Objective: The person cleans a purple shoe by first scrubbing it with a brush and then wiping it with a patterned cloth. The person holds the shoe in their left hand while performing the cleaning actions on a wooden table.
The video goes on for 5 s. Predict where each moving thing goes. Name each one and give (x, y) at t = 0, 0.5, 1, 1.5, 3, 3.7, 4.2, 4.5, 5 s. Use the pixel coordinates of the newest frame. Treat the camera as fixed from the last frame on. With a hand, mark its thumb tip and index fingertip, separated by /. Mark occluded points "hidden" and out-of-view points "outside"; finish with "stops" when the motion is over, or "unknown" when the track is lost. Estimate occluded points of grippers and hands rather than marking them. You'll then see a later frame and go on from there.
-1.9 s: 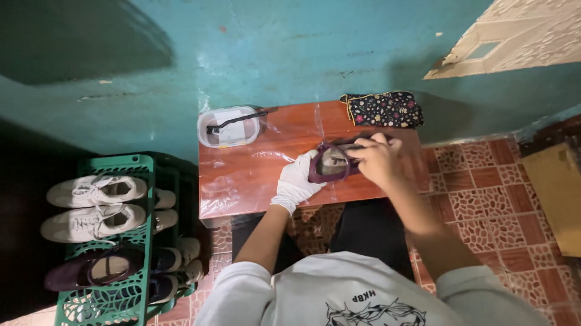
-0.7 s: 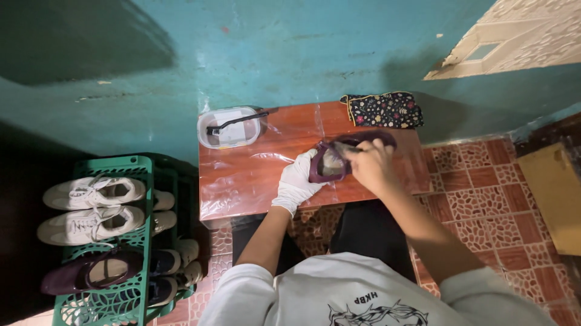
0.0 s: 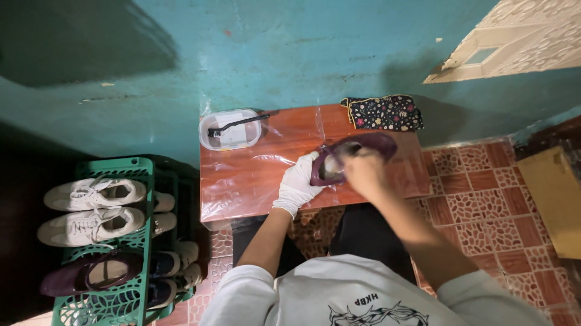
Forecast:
purple strap shoe: (350, 154) (348, 158) (348, 157) (347, 155) (345, 158) (344, 157) (350, 162) (353, 164) (346, 167)
wooden shoe brush: (339, 158) (351, 152) (339, 159) (351, 153) (363, 153) (386, 137) (390, 127) (401, 124) (382, 129)
left hand: (331, 184)/(318, 153) (329, 185)/(319, 154) (326, 185)/(317, 152) (329, 183)/(316, 149) (327, 189)/(317, 157) (330, 186)/(320, 157) (320, 184)/(326, 164) (322, 181)/(331, 169) (326, 183)/(333, 174)
right hand: (344, 166)/(343, 165) (356, 155)/(353, 150) (352, 164)/(344, 156) (358, 156)/(348, 154) (355, 164)/(362, 148) (373, 144)/(391, 128) (369, 135)/(385, 123) (384, 128)/(401, 114) (358, 140)/(371, 121)

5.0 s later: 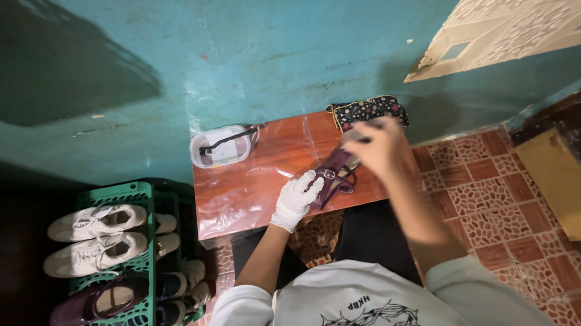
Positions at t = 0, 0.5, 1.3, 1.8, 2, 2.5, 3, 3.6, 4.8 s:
wooden shoe brush: (365, 132) (373, 133) (396, 157) (371, 169) (387, 160) (395, 157) (378, 165) (370, 149) (368, 136)
left hand: (318, 190)/(324, 180) (317, 188)/(317, 172) (333, 204)/(318, 180) (330, 200)/(313, 185) (330, 197)/(313, 186) (330, 198)/(311, 184) (325, 197)/(311, 182) (325, 201)/(314, 186) (322, 199)/(315, 177)
right hand: (343, 145)/(354, 126) (353, 145)/(367, 129) (382, 161)/(392, 145) (355, 186)/(362, 165) (369, 169)/(381, 151) (379, 165)/(393, 149) (363, 177)/(370, 156) (355, 158)/(371, 134) (352, 143)/(367, 129)

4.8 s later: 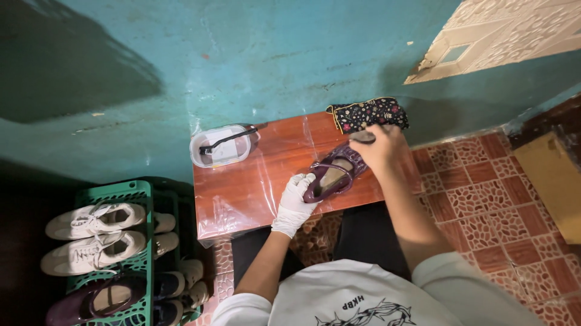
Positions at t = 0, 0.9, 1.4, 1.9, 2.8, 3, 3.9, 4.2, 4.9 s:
wooden shoe brush: (368, 136) (375, 146) (366, 171) (351, 147) (380, 141) (388, 147) (363, 157) (367, 157) (378, 149)
right hand: (351, 142)/(367, 129) (361, 160)/(374, 141) (351, 182)/(363, 161) (341, 153)/(353, 135) (362, 149)/(377, 134) (375, 156)/(388, 139) (352, 173)/(361, 149) (354, 170)/(366, 149) (363, 162)/(377, 143)

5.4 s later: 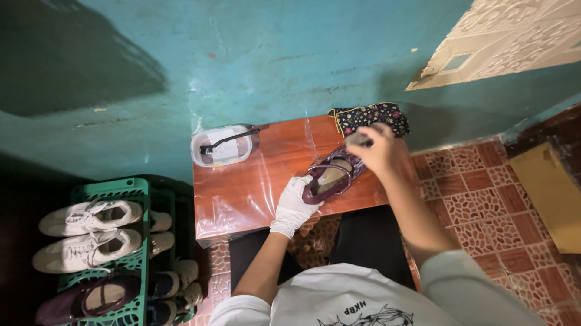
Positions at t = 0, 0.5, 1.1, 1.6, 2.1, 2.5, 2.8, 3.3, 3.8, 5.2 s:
purple strap shoe: (338, 172) (339, 171) (340, 169) (336, 168) (331, 169) (330, 167) (327, 165) stops
wooden shoe brush: (362, 138) (378, 138) (376, 168) (385, 153) (359, 163) (368, 162) (361, 162) (349, 166) (348, 164) (351, 148)
right hand: (348, 148)/(360, 131) (363, 147)/(376, 135) (364, 179)/(375, 160) (371, 158)/(390, 142) (343, 179)/(359, 157) (354, 177)/(370, 160) (346, 177)/(362, 161) (335, 183)/(346, 166) (334, 181)/(341, 164) (340, 161)/(348, 143)

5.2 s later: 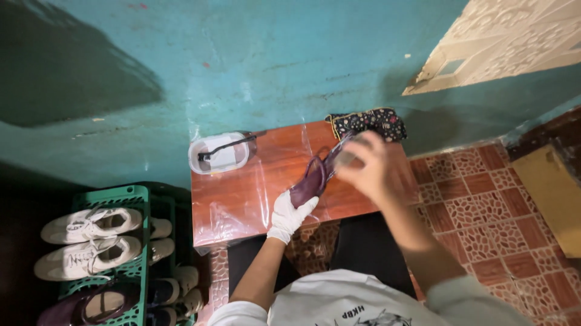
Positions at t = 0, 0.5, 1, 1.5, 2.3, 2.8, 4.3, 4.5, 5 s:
purple strap shoe: (322, 171) (330, 173) (337, 180) (333, 181) (336, 180) (330, 185) (343, 181) stops
wooden shoe brush: (348, 154) (374, 151) (382, 162) (347, 156) (365, 142) (342, 164) (378, 170) (381, 167) (385, 164)
left hand: (316, 202)/(307, 194) (318, 205)/(306, 192) (322, 214)/(311, 188) (319, 208)/(312, 186) (323, 196)/(315, 190) (325, 200)/(314, 191) (325, 210)/(314, 188) (334, 220)/(323, 186) (331, 221)/(323, 191)
right hand: (336, 167)/(344, 149) (363, 160)/(375, 142) (372, 168)/(385, 153) (334, 167)/(346, 149) (350, 151)/(361, 137) (327, 178)/(335, 160) (362, 177)/(375, 158) (364, 176)/(379, 158) (372, 172)/(385, 153)

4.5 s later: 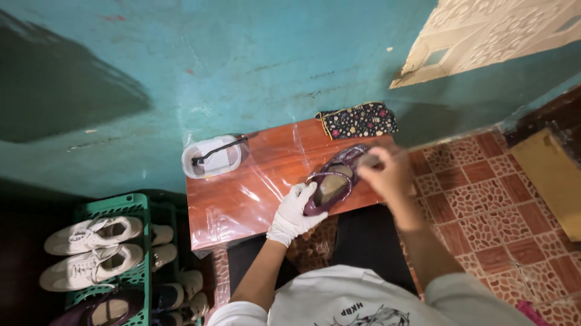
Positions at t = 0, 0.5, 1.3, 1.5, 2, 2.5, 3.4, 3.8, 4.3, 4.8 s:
purple strap shoe: (337, 178) (339, 178) (332, 180) (338, 180) (337, 177) (338, 176) (341, 179) (330, 173) (322, 168) (326, 170)
wooden shoe brush: (371, 160) (376, 157) (350, 154) (372, 145) (366, 171) (381, 162) (382, 173) (380, 159) (352, 165) (366, 158)
left hand: (328, 216)/(315, 183) (325, 218)/(315, 188) (324, 214)/(313, 188) (325, 213)/(314, 188) (324, 213)/(312, 187) (324, 215)/(310, 187) (324, 214)/(312, 187) (316, 206)/(299, 188) (315, 200)/(302, 189) (316, 206)/(298, 187)
right hand: (355, 170)/(369, 152) (363, 166)/(375, 146) (342, 163)/(353, 146) (356, 149)/(370, 137) (353, 181)/(363, 164) (368, 166)/(382, 150) (369, 182)/(384, 162) (365, 163)/(383, 147) (338, 179)/(348, 162) (352, 165)/(364, 150)

